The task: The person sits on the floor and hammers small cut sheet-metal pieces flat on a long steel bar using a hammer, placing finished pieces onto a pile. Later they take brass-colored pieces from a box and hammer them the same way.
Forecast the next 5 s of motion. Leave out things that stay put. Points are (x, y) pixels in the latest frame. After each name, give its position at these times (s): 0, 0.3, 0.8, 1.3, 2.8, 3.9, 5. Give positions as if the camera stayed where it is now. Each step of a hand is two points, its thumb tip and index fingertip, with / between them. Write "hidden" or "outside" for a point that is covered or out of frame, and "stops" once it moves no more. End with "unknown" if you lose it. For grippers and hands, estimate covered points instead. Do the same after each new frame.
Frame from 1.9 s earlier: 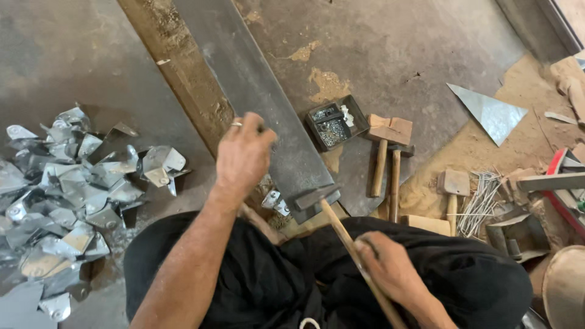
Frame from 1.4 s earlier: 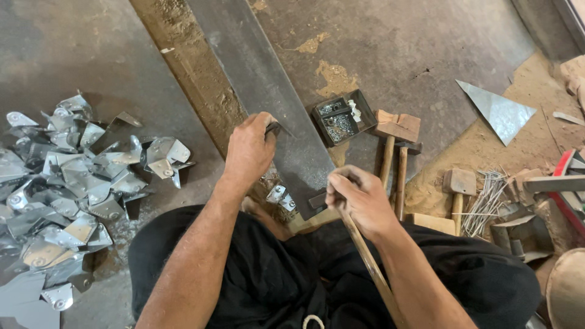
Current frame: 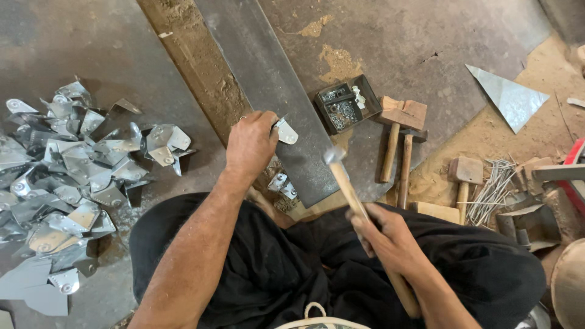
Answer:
steel hammer with long wooden handle: (358, 210) (340, 167) (323, 164) (422, 177) (356, 235) (348, 217) (368, 191)
small bent sheet-metal bracket: (284, 132) (285, 131) (285, 131) (286, 131) (205, 135) stops
right hand: (354, 218)/(356, 222) (337, 186)/(344, 172) (329, 186)/(336, 174) (379, 190)/(377, 176) (350, 183)/(349, 178) (345, 232)/(351, 227) (338, 198)/(345, 195)

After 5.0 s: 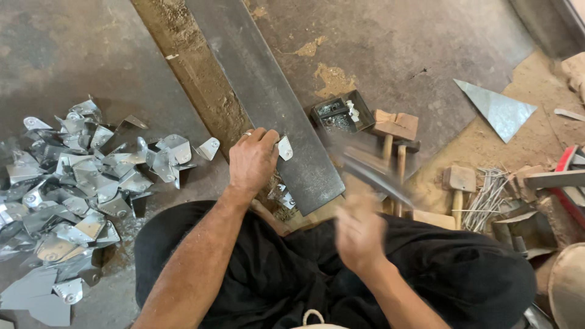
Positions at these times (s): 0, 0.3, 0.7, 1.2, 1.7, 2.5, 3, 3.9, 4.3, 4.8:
steel hammer with long wooden handle: (361, 196) (352, 228) (358, 239) (358, 239) (358, 239) (358, 239) (358, 239) (325, 170) (314, 170) (369, 166)
small bent sheet-metal bracket: (283, 147) (262, 136) (286, 150) (266, 113) (272, 109) (269, 107) (278, 130) (281, 139) stops
left hand: (278, 147)/(274, 141) (261, 134)/(267, 132) (285, 154)/(281, 125) (255, 115)/(250, 112) (259, 109)/(254, 107) (254, 106)/(249, 104) (264, 129)/(258, 125) (267, 138)/(266, 133) stops
right hand: (331, 201)/(338, 199) (351, 232)/(353, 241) (357, 203)/(351, 198) (294, 148)/(295, 148) (300, 153)/(294, 151) (279, 141)/(283, 134) (324, 166)/(325, 167) (326, 190)/(332, 178) (322, 192)/(327, 182) (353, 188)/(353, 180)

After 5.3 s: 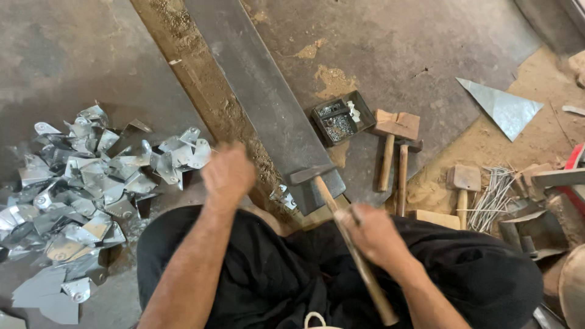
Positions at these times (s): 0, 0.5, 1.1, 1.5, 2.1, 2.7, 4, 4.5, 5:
steel hammer with long wooden handle: (346, 228) (345, 228) (345, 228) (345, 228) (345, 228) (345, 228) (342, 217) (330, 174) (318, 173)
small bent sheet-metal bracket: hidden hidden hidden hidden (275, 181) (263, 154) (277, 137) stops
left hand: (242, 164)/(238, 155) (293, 213)/(285, 193) (260, 193)/(261, 178) (244, 157)/(244, 160) (273, 167)/(271, 164) (270, 162)/(267, 143) (271, 133)/(263, 131) (270, 138)/(265, 136) (268, 139)/(265, 135)
right hand: (348, 209)/(349, 216) (323, 260)/(312, 265) (295, 147)/(295, 144) (292, 136)/(293, 133) (293, 197)/(301, 178) (271, 173)/(274, 155) (341, 235)/(337, 234) (335, 201)/(342, 191) (327, 200)/(335, 194)

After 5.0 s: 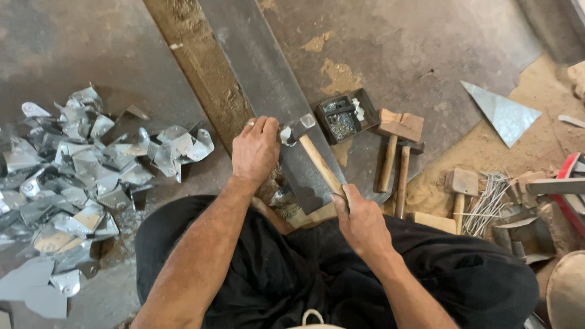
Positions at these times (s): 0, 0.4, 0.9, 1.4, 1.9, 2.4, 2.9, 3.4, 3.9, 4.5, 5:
steel hammer with long wooden handle: (325, 172) (356, 165) (428, 163) (379, 162) (346, 213) (346, 213) (346, 213) (338, 188) (325, 160) (344, 159) (338, 190)
small bent sheet-metal bracket: (287, 136) (287, 135) (251, 114) (279, 123) (282, 129) (264, 99) (280, 121) (285, 128) (284, 129) (285, 129) (235, 128)
left hand: (275, 134)/(273, 130) (277, 134)/(273, 128) (248, 111)/(248, 109) (274, 113)/(276, 89) (276, 123)/(273, 116) (259, 97)/(252, 97) (273, 116)/(266, 113) (277, 124)/(272, 121) (275, 126)/(274, 121) (277, 127)/(274, 123) (228, 121)/(228, 116)
right hand: (334, 200)/(342, 194) (356, 202)/(361, 196) (390, 185)/(392, 192) (340, 181)/(342, 184) (375, 187)/(368, 176) (284, 129)/(300, 129) (333, 148)/(341, 146) (349, 211)/(354, 210) (336, 187)/(341, 185) (352, 189)/(353, 195) (345, 206)/(346, 221)

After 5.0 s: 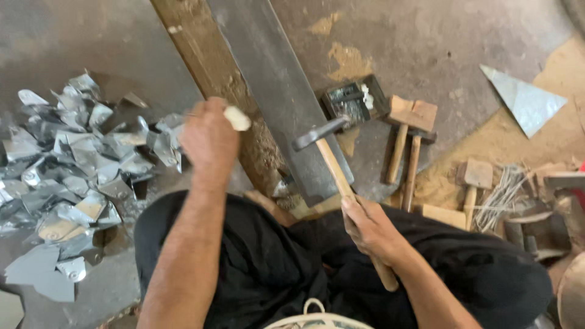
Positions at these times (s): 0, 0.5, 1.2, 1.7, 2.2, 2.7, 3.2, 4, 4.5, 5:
steel hammer with long wooden handle: (343, 185) (363, 231) (363, 231) (363, 231) (363, 231) (359, 208) (350, 171) (359, 184) (349, 198) (353, 211)
small bent sheet-metal bracket: (236, 118) (190, 134) stops
small bent sheet-metal bracket: hidden hidden hidden (260, 93) (287, 107) (295, 124) (296, 130) (295, 130) (285, 121) (300, 127)
left hand: (226, 112)/(226, 106) (278, 184)/(281, 174) (280, 178)/(278, 171) (273, 104)/(261, 85) (272, 123)/(273, 106) (289, 123)/(282, 118) (291, 128)/(284, 126) (289, 127)/(284, 123) (278, 115)/(282, 105) (301, 126)/(300, 104)
right hand: (349, 202)/(350, 218) (391, 214)/(387, 205) (372, 191)/(369, 186) (297, 132)/(300, 128) (350, 209)/(363, 195) (368, 238)/(370, 238) (355, 208)/(360, 201) (354, 210)/(357, 215) (348, 209)/(351, 224) (359, 115)/(349, 110)

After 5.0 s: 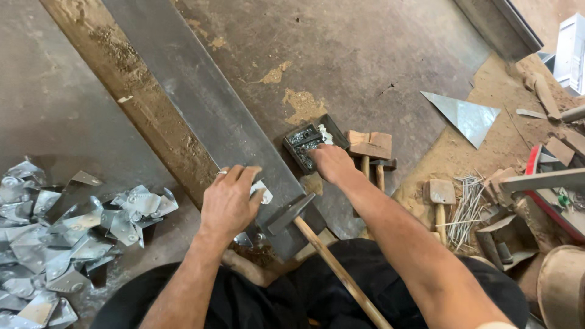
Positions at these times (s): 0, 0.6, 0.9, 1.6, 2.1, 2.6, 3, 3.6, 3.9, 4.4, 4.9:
steel hammer with long wooden handle: (329, 260) (329, 260) (329, 260) (329, 260) (322, 240) (307, 217) (376, 231) (333, 232) (335, 242) (320, 277) (320, 277)
small bent sheet-metal bracket: (261, 192) (249, 163) (243, 159) (251, 181) (258, 190) (257, 189) (259, 190) (250, 195) (252, 196) (216, 165) (216, 163)
left hand: (262, 191)/(258, 170) (242, 160)/(237, 154) (235, 162)/(226, 160) (244, 181)/(235, 179) (248, 185)/(242, 188) (246, 188)/(242, 189) (247, 189)/(243, 190) (239, 192)/(231, 194) (241, 195)/(235, 196) (214, 177)/(219, 174) (205, 170)/(199, 169)
right hand: (321, 162)/(311, 157) (325, 140)/(323, 140) (314, 161)/(312, 157) (298, 199)/(302, 195) (329, 266)/(331, 265) (317, 248)/(320, 242) (344, 257)/(344, 252) (342, 273)/(341, 270) (341, 289)/(338, 281) (341, 255)/(336, 249) (274, 188)/(273, 193)

